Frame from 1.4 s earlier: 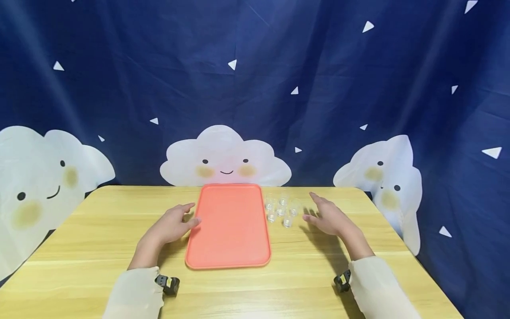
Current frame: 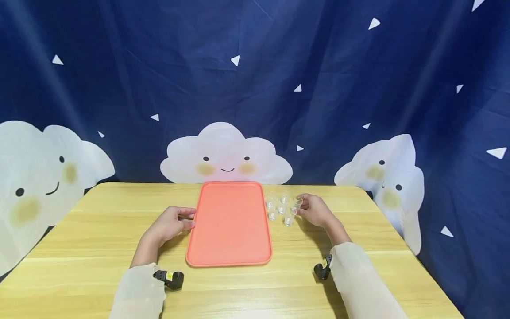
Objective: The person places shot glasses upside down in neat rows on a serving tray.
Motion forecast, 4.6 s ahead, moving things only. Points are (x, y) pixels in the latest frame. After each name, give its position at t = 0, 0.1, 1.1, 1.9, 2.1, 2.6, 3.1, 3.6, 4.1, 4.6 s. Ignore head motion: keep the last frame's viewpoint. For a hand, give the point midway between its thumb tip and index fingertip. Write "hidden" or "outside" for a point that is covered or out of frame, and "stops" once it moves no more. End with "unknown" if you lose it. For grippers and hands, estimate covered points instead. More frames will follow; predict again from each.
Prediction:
clear shot glass: (296, 206) (296, 206) (297, 203) (287, 178) (276, 175) (253, 179) (234, 186) (229, 194) (223, 200) (215, 203)
right hand: (295, 205) (295, 206) (295, 206) (284, 179) (274, 176) (250, 180) (233, 189) (223, 197) (219, 203) (212, 204)

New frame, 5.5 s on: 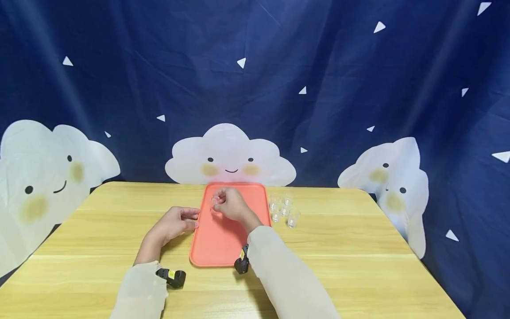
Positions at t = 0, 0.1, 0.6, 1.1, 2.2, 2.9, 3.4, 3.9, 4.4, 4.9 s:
right hand: (211, 205) (211, 206) (217, 197) (229, 180) (272, 175) (291, 184) (298, 193) (294, 200) (291, 200) (288, 201)

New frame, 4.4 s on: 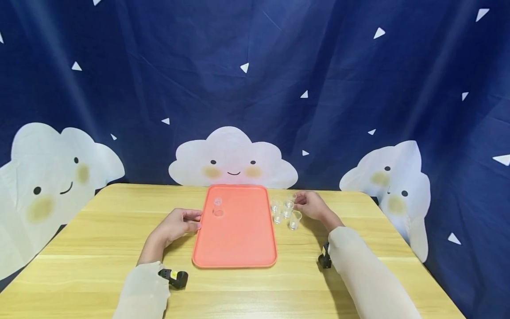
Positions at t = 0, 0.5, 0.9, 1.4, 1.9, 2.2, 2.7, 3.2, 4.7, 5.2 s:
clear shot glass: (290, 201) (291, 201) (292, 199) (296, 191) (295, 186) (290, 184) (276, 185) (261, 189) (234, 203) (233, 206)
right hand: (293, 203) (290, 203) (293, 202) (295, 195) (294, 189) (287, 189) (275, 190) (261, 193) (232, 205) (230, 208)

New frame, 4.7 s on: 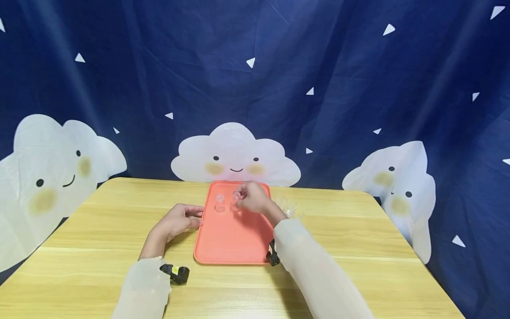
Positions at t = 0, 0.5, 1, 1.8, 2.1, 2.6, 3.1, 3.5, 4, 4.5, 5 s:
right hand: (234, 202) (232, 205) (233, 204) (245, 192) (257, 196) (279, 203) (295, 209) (298, 215) (295, 223) (295, 225) (299, 221)

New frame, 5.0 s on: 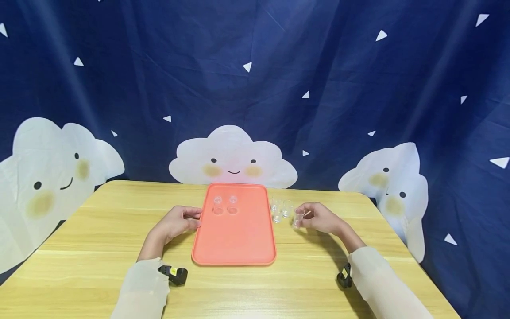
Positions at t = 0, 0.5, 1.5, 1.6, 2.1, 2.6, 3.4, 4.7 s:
clear shot glass: (298, 219) (305, 210) (287, 193) (284, 191) (273, 189) (266, 188) (259, 195) (248, 203)
right hand: (296, 222) (301, 211) (285, 196) (283, 193) (274, 191) (266, 191) (255, 197) (245, 204)

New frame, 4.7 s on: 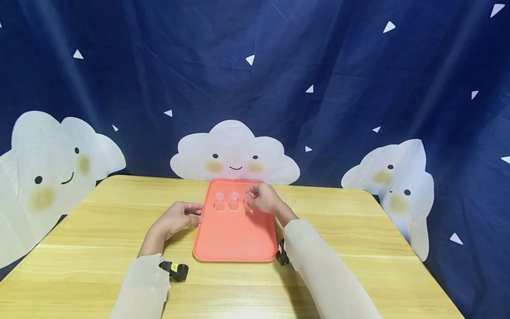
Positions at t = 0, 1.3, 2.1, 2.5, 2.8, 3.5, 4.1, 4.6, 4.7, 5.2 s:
clear shot glass: (289, 209) (289, 209) (289, 209) (289, 209) (289, 209) (289, 209) (289, 208) (290, 206) (292, 206) (296, 200)
right hand: (247, 201) (262, 187) (281, 189) (288, 194) (292, 198) (292, 206) (288, 209) (290, 207) (291, 206) (294, 201)

